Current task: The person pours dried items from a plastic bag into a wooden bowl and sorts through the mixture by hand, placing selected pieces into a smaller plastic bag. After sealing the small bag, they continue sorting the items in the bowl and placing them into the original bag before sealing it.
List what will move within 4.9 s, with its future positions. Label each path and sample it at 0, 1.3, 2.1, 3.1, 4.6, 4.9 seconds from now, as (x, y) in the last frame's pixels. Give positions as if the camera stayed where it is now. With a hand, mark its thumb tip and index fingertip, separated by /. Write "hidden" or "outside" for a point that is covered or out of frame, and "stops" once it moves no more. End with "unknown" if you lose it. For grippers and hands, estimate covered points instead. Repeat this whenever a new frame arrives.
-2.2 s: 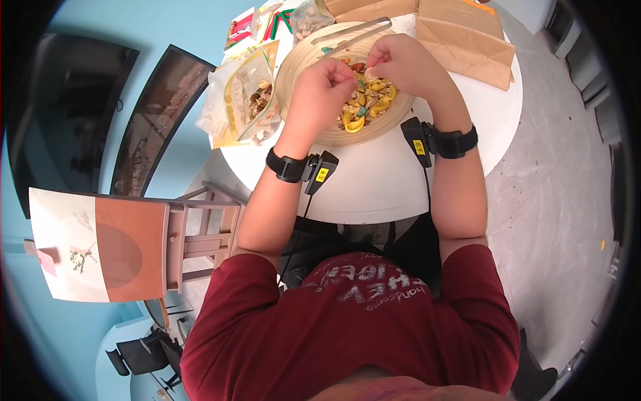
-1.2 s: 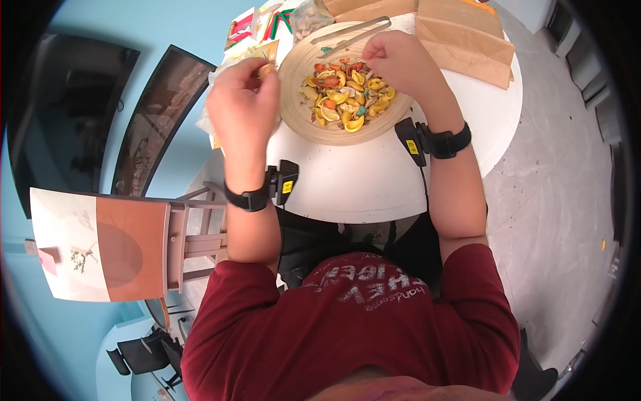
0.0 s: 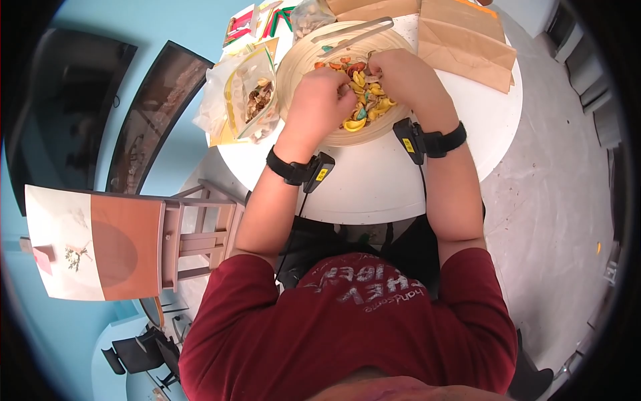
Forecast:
handful of beige dried pieces: hidden (338, 88) (245, 85) hidden hidden hidden
left hand: (349, 92)/(345, 86) (317, 68)/(341, 62) (210, 77)/(233, 74) (370, 73)/(383, 54) (273, 81)/(266, 69) (338, 99)/(333, 92)
right hand: (384, 72)/(378, 70) (347, 74)/(327, 61) (367, 37)/(360, 34) (402, 47)/(401, 43) (395, 75)/(384, 67) (393, 76)/(386, 68)

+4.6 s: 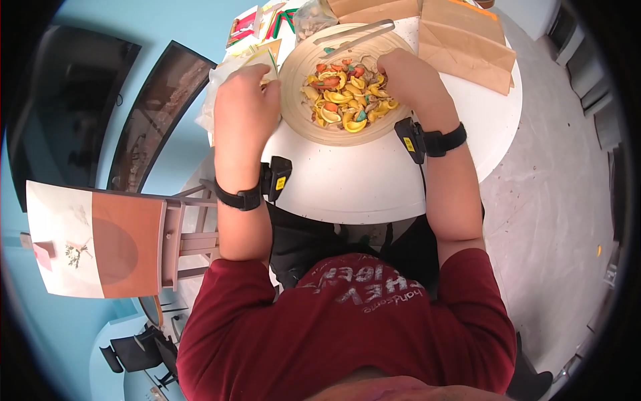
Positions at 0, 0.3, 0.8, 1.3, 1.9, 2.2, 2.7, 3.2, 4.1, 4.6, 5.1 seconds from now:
handful of beige and green dried pieces: hidden hidden hidden (341, 91) (294, 78) (245, 87) hidden hidden hidden hidden hidden
left hand: (274, 82)/(268, 70) (337, 99)/(332, 93) (342, 86)/(344, 87) (314, 74)/(341, 69) (266, 75)/(292, 58) (209, 87)/(244, 73) (250, 67)/(246, 60) (356, 81)/(361, 70) (370, 74)/(366, 60) (373, 72)/(377, 66) (371, 61)/(372, 53)
right hand: (395, 77)/(385, 69) (393, 78)/(386, 70) (387, 70)/(386, 67) (340, 72)/(333, 70) (359, 44)/(348, 42) (364, 42)/(354, 41) (385, 54)/(374, 48) (388, 78)/(376, 73) (392, 69)/(393, 65) (397, 64)/(395, 64) (398, 63)/(395, 63)

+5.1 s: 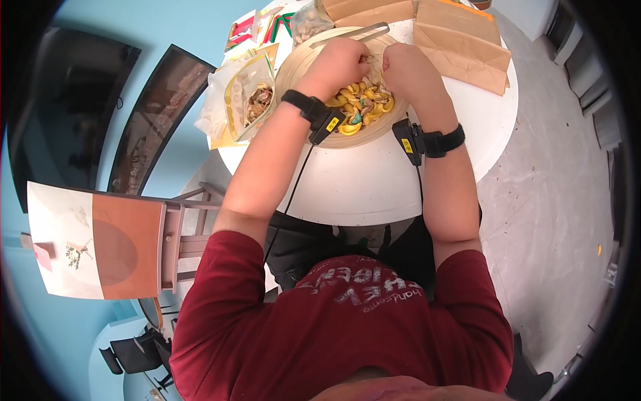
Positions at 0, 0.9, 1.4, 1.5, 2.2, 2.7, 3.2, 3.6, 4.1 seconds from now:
small teal dried piece: (357, 118) (357, 118) (357, 118) (357, 118) (356, 118) (351, 111) (347, 105) (344, 101) hidden
left hand: (366, 65)/(367, 56) (245, 87)/(243, 78) (265, 111)/(260, 106) (302, 122)/(297, 115) (351, 125)/(352, 113) (346, 116)/(349, 111) (340, 103)/(342, 97) (344, 105)/(341, 93) (336, 89)/(342, 85)
right hand: (392, 66)/(390, 66) (392, 70)/(388, 70) (382, 66)/(381, 66) (380, 68)/(380, 67) (372, 104)/(366, 95) (368, 99)/(368, 95) (367, 97)/(365, 94) (367, 103)/(367, 98) (351, 86)/(354, 82)

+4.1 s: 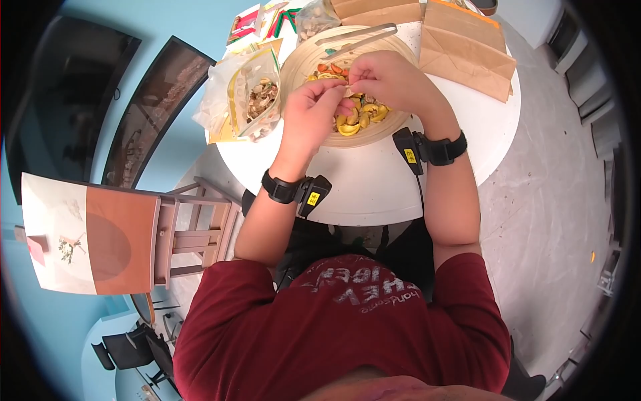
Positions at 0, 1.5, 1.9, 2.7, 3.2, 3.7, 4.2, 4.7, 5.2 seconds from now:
orange-dotted zip bag of dried pieces: (254, 94) (254, 94) (254, 94) (239, 100) (242, 128) (296, 165) (307, 155) stops
left hand: (341, 89)/(347, 84) (338, 112)/(335, 92) (332, 93)/(329, 82) (220, 106)/(212, 111) (208, 130)/(206, 133) (240, 152)/(245, 142) (314, 55)/(322, 46) (334, 48)/(342, 40) (340, 43)/(344, 40)
right hand: (356, 86)/(359, 82) (364, 81)/(367, 79) (342, 83)/(345, 84) (359, 101)/(353, 97) (352, 78)/(348, 71) (354, 129)/(368, 115) (373, 143)/(383, 122) (371, 145)/(382, 125) (370, 144)/(387, 122)

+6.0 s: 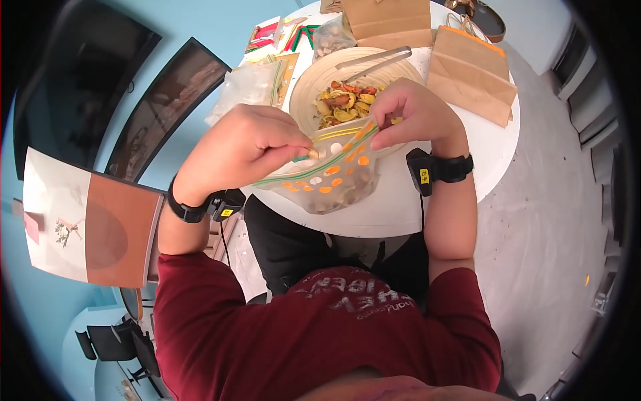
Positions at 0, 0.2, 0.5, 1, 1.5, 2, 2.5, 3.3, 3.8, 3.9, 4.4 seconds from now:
orange-dotted zip bag of dried pieces: (327, 172) (327, 170) (321, 170) (333, 177) (335, 179) (347, 180) (348, 186) (345, 186) (335, 184) (333, 182) (252, 107)
left hand: (299, 157)/(308, 150) (296, 167)/(303, 153) (275, 185)/(269, 176) (269, 190)/(262, 186) (277, 184)/(270, 183) (315, 179)/(307, 172) (328, 173)/(325, 167) (298, 190)/(289, 188) (281, 195)/(260, 199) (276, 191)/(256, 199) (218, 46)/(216, 70)
right hand: (375, 149)/(388, 131) (374, 147)/(388, 131) (365, 136)/(381, 129) (370, 144)/(382, 137) (372, 149)/(382, 143) (361, 155)/(367, 148) (346, 166)/(349, 160) (369, 155)/(380, 150) (384, 138)/(394, 133) (381, 132)/(390, 127) (423, 90)/(425, 92)

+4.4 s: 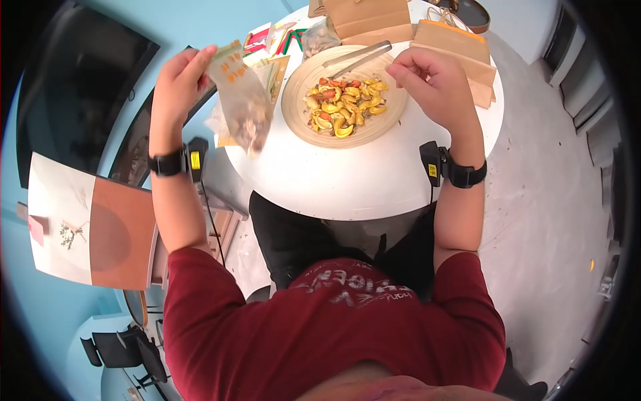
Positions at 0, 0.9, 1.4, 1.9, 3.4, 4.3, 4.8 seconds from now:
orange-dotted zip bag of dried pieces: (243, 100) (289, 52) stops
empty clear zip bag with yellow-green seal: (238, 97) (238, 97) (249, 86) (268, 123) (251, 111) (284, 116) (286, 119)
dried lemon slice: hidden hidden hidden hidden hidden (353, 101) (304, 84)
left hand: (211, 48)/(211, 69) (272, 95)/(264, 96) (246, 106)/(250, 99) (276, 126)/(284, 114) (239, 104)/(242, 94) (278, 110)/(283, 86) (279, 109)/(292, 86)
right hand: (392, 71)/(396, 73) (395, 76)/(402, 79) (378, 80)/(387, 84) (317, 116)/(307, 105) (367, 88)/(364, 81) (355, 94)/(354, 91) (303, 95)/(306, 90)

